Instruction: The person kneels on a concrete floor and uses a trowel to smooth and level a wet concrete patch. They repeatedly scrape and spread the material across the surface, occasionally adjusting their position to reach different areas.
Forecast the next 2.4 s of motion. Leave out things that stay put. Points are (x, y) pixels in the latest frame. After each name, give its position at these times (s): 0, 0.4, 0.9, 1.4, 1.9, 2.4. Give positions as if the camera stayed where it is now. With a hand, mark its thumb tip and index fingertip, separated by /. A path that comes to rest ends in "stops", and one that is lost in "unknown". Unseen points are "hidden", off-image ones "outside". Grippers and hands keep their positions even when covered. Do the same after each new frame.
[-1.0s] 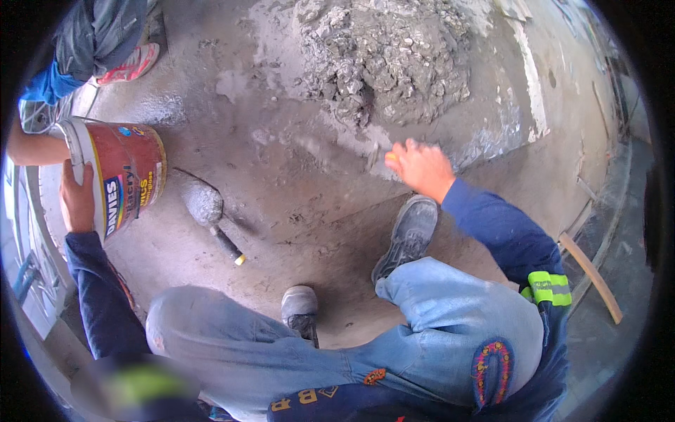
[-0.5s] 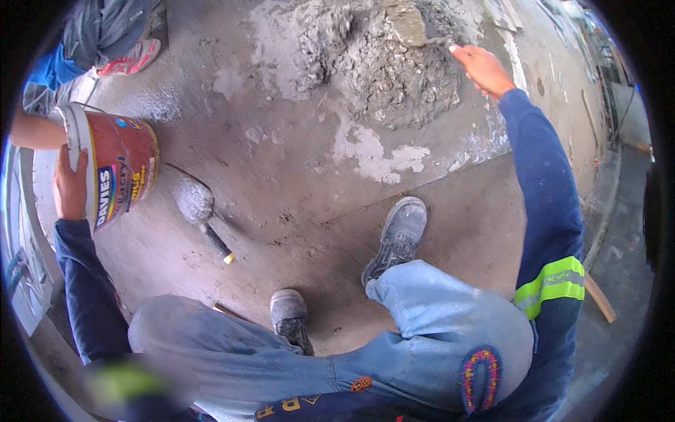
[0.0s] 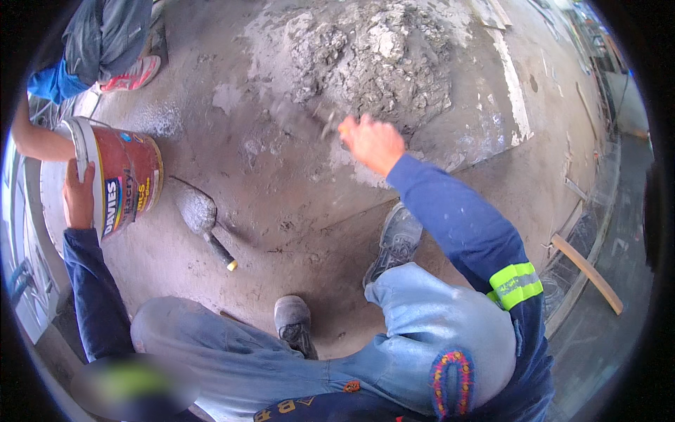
yellow-handled trowel: (319, 121) (399, 75) (448, 94) (423, 116) (434, 48) (420, 76)
right hand: (349, 132)/(361, 123) (421, 96)/(430, 105) (461, 128)/(463, 135) (423, 136)/(423, 135) (440, 79)/(447, 69) (417, 83)/(426, 99)

